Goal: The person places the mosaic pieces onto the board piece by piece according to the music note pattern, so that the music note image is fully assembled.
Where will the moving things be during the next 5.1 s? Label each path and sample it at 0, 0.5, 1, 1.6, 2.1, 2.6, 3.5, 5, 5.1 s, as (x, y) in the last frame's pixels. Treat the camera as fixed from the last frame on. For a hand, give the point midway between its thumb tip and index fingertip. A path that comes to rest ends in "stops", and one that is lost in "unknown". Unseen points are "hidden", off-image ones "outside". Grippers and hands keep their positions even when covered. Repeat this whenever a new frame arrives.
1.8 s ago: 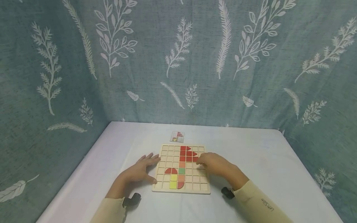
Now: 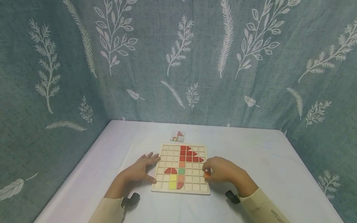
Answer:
orange square tile: (207, 175) (183, 166) (168, 174) (167, 176) stops
green quarter-circle tile: (241, 189) (241, 189) (241, 189) (241, 189) (241, 189) (241, 189) hidden (237, 181) (238, 180)
right hand: (200, 174) (179, 169) (163, 176) (162, 178) (161, 178) (161, 178) (194, 172) (231, 177) (230, 178)

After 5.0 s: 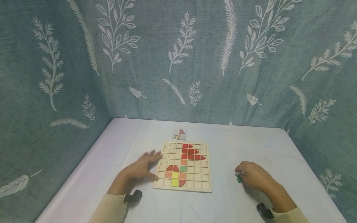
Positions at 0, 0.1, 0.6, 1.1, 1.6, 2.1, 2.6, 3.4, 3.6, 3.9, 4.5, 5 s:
green quarter-circle tile: (239, 179) (239, 179) (239, 177) (233, 176) (213, 175) (192, 174) (173, 179) (166, 181) (166, 181) (167, 182) stops
right hand: (233, 175) (232, 176) (232, 178) (227, 178) (207, 175) (185, 175) (168, 180) (161, 183) (162, 183) (161, 182) (163, 179) (162, 178)

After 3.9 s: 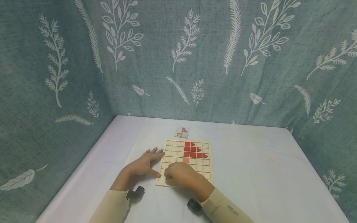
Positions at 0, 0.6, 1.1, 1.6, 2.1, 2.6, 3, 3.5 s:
right hand: (163, 179) (165, 176) (164, 175) (163, 176) (162, 179) (173, 176) (175, 179) (174, 179)

